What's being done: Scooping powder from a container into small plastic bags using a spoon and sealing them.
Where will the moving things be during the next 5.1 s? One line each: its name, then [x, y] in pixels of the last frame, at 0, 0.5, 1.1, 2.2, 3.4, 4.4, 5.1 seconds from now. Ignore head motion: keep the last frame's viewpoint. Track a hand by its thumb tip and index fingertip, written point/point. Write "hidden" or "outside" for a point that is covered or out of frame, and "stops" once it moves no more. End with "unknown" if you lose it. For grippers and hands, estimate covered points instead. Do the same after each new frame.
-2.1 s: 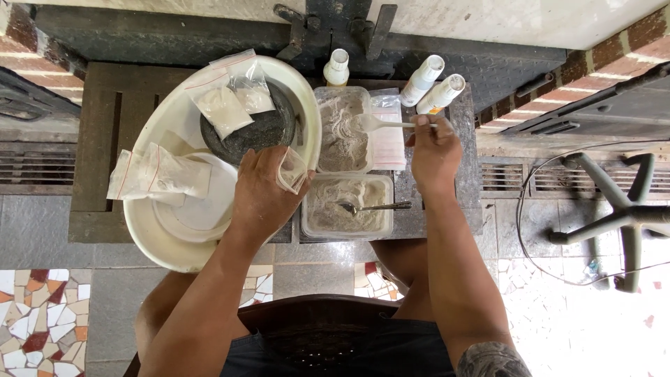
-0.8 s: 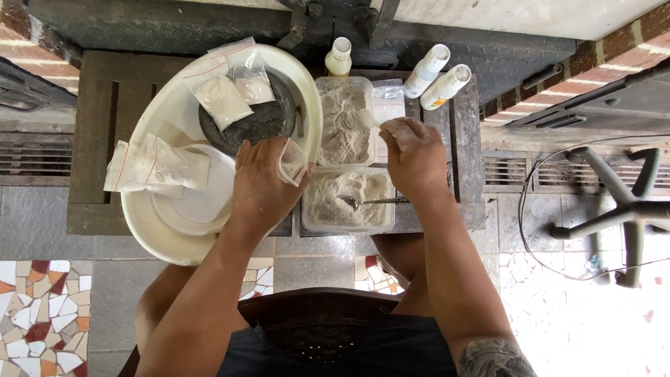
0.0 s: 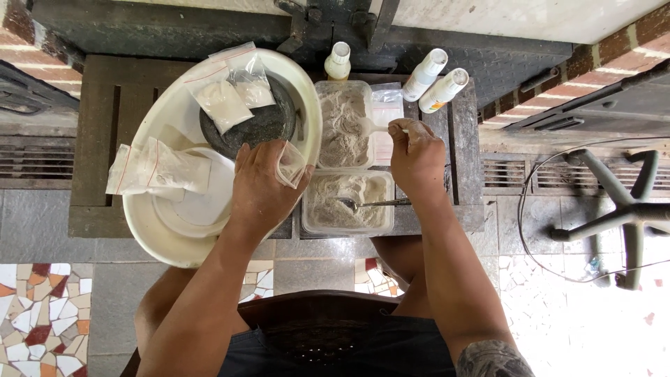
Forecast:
white plastic spoon: [381, 128] [376, 129] [387, 124] [352, 155] [373, 116] [371, 132] [376, 123]
right hand: [394, 127]/[391, 128] [389, 128]/[387, 128] [416, 118]/[406, 121] [408, 163]/[380, 165] [381, 128]/[381, 124] [371, 133]/[370, 131] [386, 125]/[384, 123]

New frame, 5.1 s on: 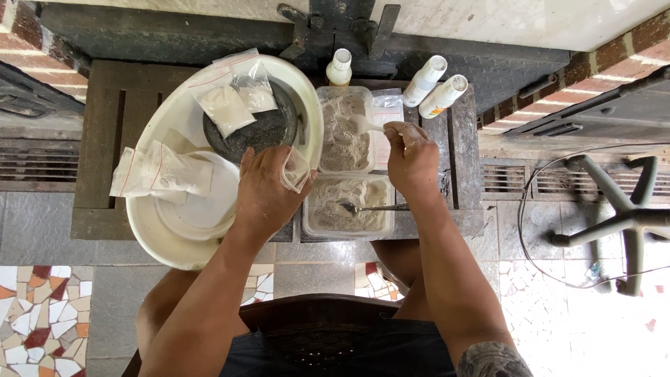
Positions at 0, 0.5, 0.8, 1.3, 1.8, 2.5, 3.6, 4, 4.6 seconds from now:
white plastic spoon: [377, 128] [387, 124] [385, 127] [382, 128] [382, 140] [376, 142] [372, 124] stops
right hand: [387, 130]/[384, 128] [417, 122]/[405, 124] [409, 126]/[400, 128] [410, 125]/[398, 127] [440, 128]/[418, 138] [429, 145]/[410, 149] [387, 133]/[383, 130] [380, 137]/[377, 133] [392, 129]/[388, 128]

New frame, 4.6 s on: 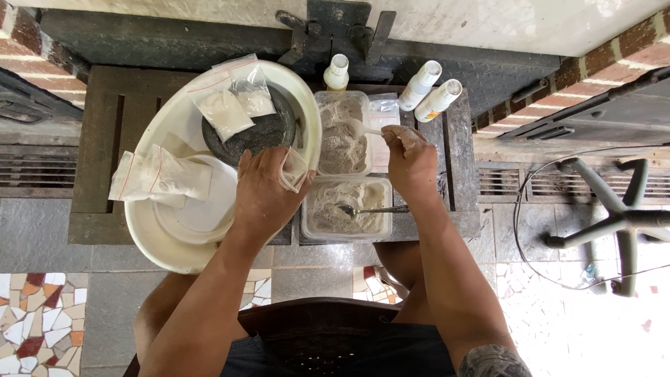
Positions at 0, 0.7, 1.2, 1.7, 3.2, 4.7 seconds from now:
white plastic spoon: [371, 131] [383, 129] [308, 186] [371, 135] [380, 134] [370, 140]
left hand: [311, 178]/[290, 166] [312, 176]/[290, 162] [314, 179]/[292, 160] [311, 175]/[289, 160] [306, 171]/[278, 147] [318, 177]/[292, 158]
right hand: [388, 132]/[384, 131] [425, 127]/[410, 129] [321, 198]/[320, 195] [385, 141]/[382, 137] [406, 130]/[397, 131] [382, 143]/[380, 141]

